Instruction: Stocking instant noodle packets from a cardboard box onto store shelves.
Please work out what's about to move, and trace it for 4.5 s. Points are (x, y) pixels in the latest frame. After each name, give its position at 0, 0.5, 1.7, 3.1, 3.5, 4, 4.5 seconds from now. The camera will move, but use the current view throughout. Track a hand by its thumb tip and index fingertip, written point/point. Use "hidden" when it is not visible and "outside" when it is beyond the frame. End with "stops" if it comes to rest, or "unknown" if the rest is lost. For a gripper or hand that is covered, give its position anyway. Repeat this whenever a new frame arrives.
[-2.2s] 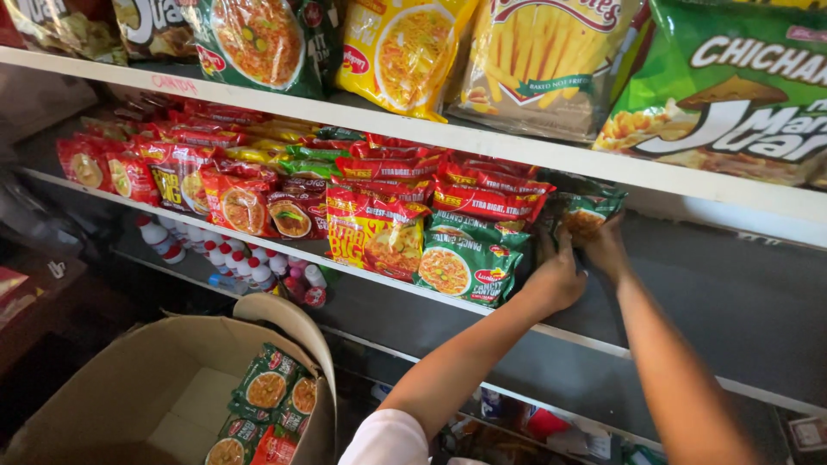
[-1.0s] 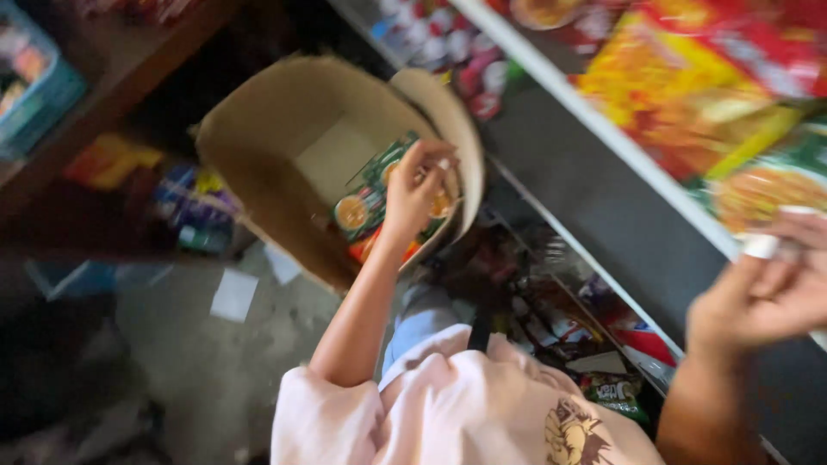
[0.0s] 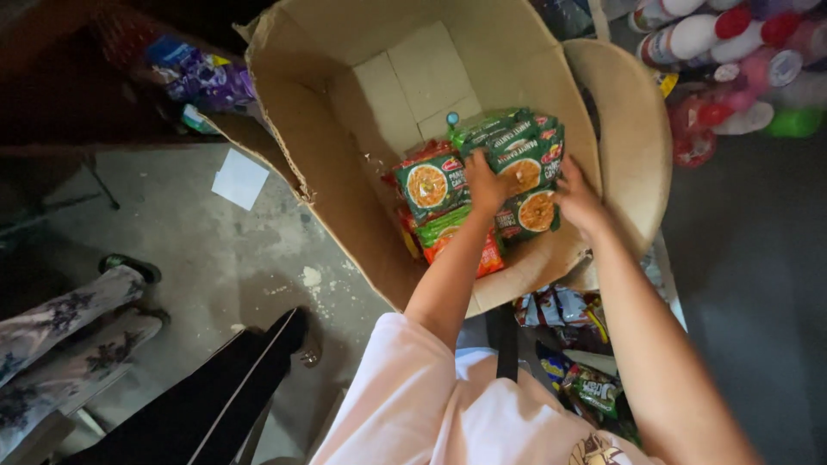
dark green noodle packets: (519, 161) (525, 148) outside outside outside stops
dark green noodle packets: hidden hidden (514, 158) (514, 158) (514, 158) (514, 158) (520, 142)
left hand: (521, 173)/(488, 149) (515, 156)/(480, 132) outside outside outside (569, 339)/(595, 334) (485, 166)/(482, 139)
right hand: (551, 195)/(567, 153) (549, 234)/(561, 198) outside outside outside (637, 332)/(657, 319) (549, 204)/(560, 182)

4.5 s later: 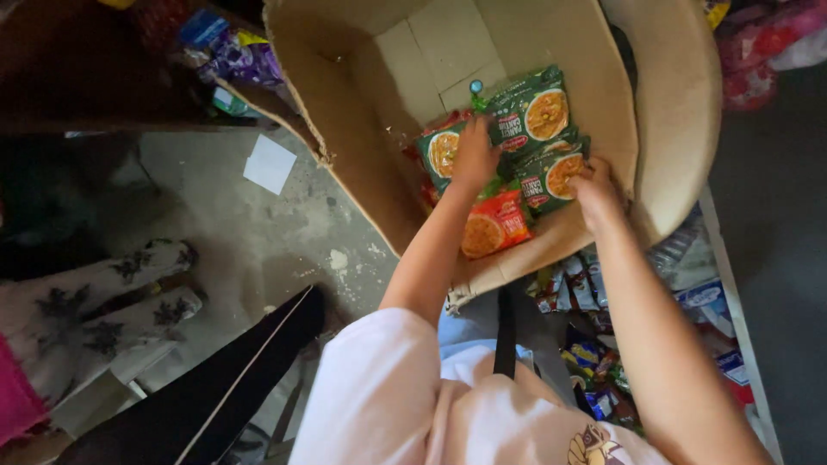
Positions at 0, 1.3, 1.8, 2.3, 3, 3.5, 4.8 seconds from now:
dark green noodle packets: (532, 116) (670, 292) outside outside outside outside hidden
left hand: (496, 145)/(491, 117) (633, 284)/(653, 246) outside outside outside outside outside
right hand: (571, 181)/(582, 156) (688, 305)/(731, 254) outside outside outside outside outside

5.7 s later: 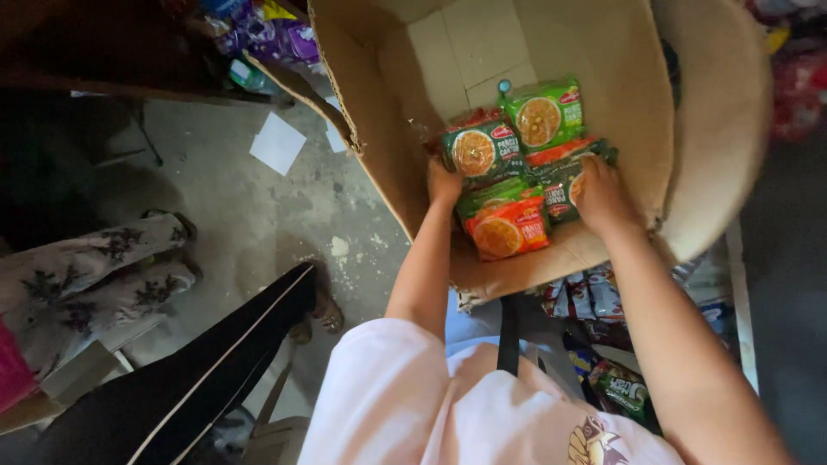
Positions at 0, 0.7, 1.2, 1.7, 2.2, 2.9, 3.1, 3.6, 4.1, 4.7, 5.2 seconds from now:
dark green noodle packet: (482, 150) (560, 146) outside outside outside outside outside stops
dark green noodle packets: (569, 183) (569, 183) (569, 183) (569, 183) (569, 183) (569, 183) (569, 183) (569, 183) (589, 179) (593, 175) (723, 222)
left hand: (465, 161)/(448, 146) (525, 145)/(517, 126) outside outside outside outside outside (591, 251)/(614, 234) (527, 169)/(524, 155) (580, 184)/(587, 146) (677, 198)/(686, 174)
right hand: (582, 189)/(583, 155) (625, 167)/(638, 143) outside outside outside outside outside (786, 350)/(788, 337) (613, 177)/(599, 137) (603, 185)/(602, 149) (760, 226)/(759, 176)

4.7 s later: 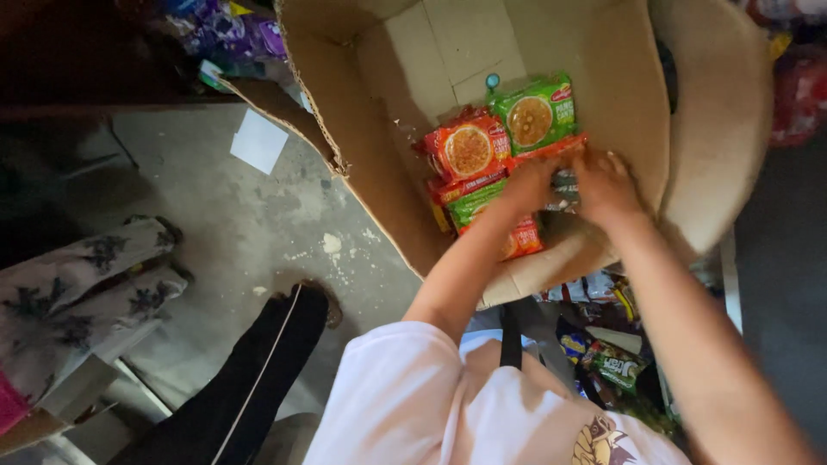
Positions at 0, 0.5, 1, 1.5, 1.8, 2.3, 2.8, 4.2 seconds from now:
dark green noodle packets: (569, 187) (688, 246) outside outside outside outside outside hidden
left hand: (556, 197)/(562, 158) (642, 226)/(652, 199) outside outside outside outside outside (502, 215)/(501, 194)
right hand: (578, 198)/(576, 162) (725, 252)/(723, 200) outside outside outside outside outside (604, 250)/(611, 226)

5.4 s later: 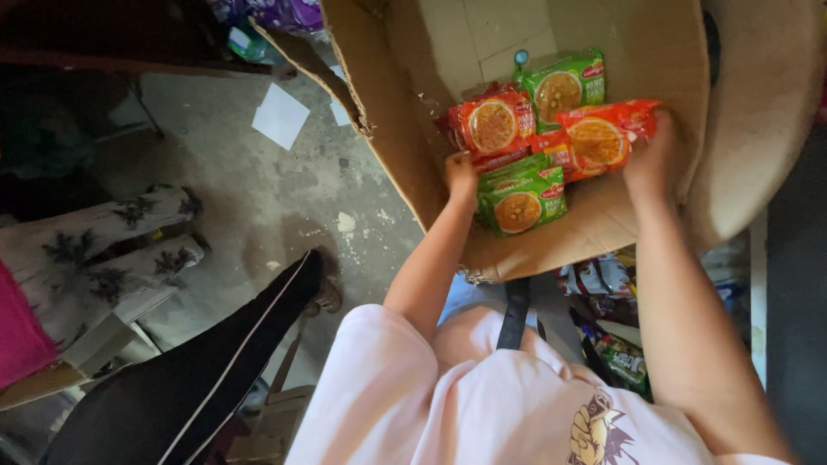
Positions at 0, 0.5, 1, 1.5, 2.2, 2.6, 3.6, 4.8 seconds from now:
orange noodle packet: (601, 139) (584, 164) stops
light green noodle packets: (522, 199) (523, 195) (533, 180) (723, 222) outside outside outside hidden
left hand: (468, 149)/(468, 151) (477, 173)/(491, 179) (528, 205)/(490, 165) (676, 237)/(665, 153) outside outside outside (483, 182)/(483, 171)
right hand: (640, 137)/(650, 110) (547, 195)/(550, 168) (548, 204)/(567, 163) (785, 321)/outside outside outside outside (630, 233)/(633, 216)

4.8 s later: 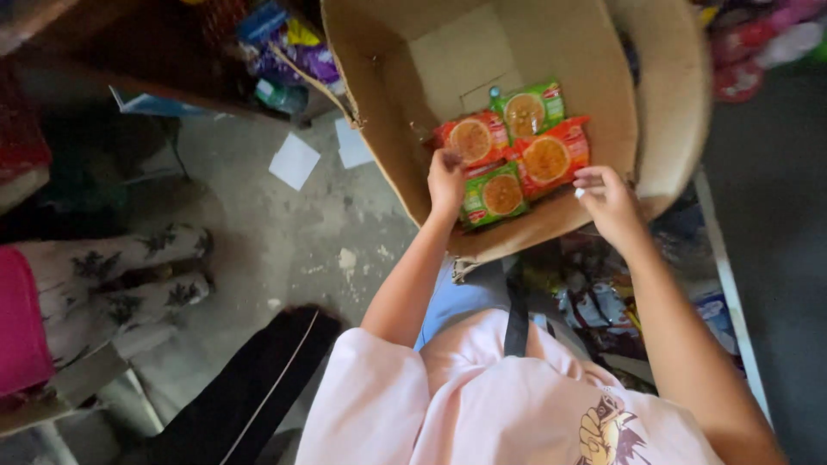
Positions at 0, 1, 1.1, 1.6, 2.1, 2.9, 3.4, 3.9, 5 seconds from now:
light green noodle packet: (495, 195) (513, 197) (513, 193) (549, 125) (542, 105) (523, 98) (604, 220) outside outside
light green noodle packet: (530, 111) (530, 111) (530, 111) (530, 111) (530, 111) (530, 111) (617, 187) outside outside
left hand: (459, 167)/(458, 157) (504, 195)/(489, 182) (502, 196)/(498, 182) (458, 112)/(453, 101) (507, 108)/(496, 90) (554, 136)/(534, 103) (569, 221)/(565, 147) outside outside
right hand: (580, 191)/(580, 176) (554, 194)/(551, 184) (546, 193)/(549, 176) (542, 134)/(552, 121) (562, 174)/(563, 169) (547, 195)/(541, 185) (590, 235)/(686, 144) outside outside

